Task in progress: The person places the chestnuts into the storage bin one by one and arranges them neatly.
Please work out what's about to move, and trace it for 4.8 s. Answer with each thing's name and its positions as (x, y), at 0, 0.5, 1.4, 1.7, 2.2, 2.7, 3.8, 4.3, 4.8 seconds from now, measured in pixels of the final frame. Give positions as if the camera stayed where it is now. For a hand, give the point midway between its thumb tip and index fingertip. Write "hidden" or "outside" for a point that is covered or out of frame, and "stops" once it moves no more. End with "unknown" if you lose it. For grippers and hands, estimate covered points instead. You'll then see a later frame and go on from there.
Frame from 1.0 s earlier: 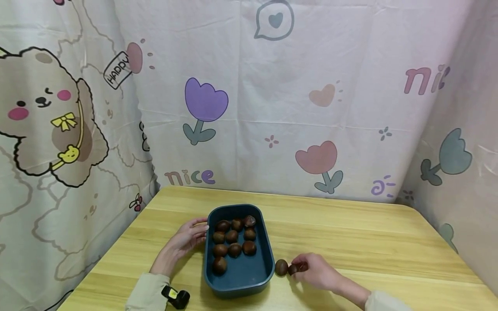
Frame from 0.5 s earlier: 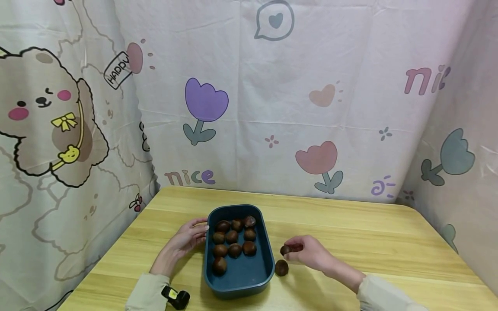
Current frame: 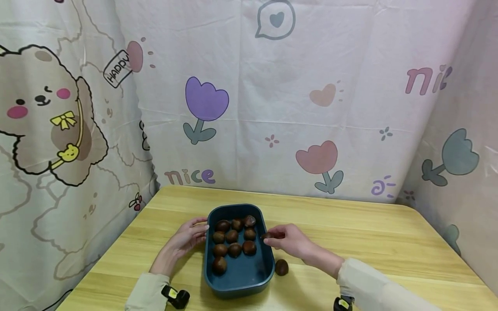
brown chestnut: (265, 238) (247, 245) (233, 262) stops
brown chestnut: (282, 267) (282, 267) (282, 267) (282, 267) (282, 267) (282, 267) (281, 267) (281, 263) (282, 244)
right hand: (260, 242) (241, 250) (227, 266) (228, 264) (239, 249) (260, 248) (275, 275) (274, 270) (277, 250)

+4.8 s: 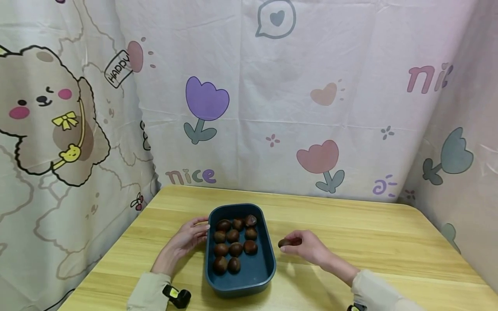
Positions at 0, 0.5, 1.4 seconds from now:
brown chestnut: (283, 244) (272, 239) (242, 253)
right hand: (278, 249) (266, 243) (236, 257)

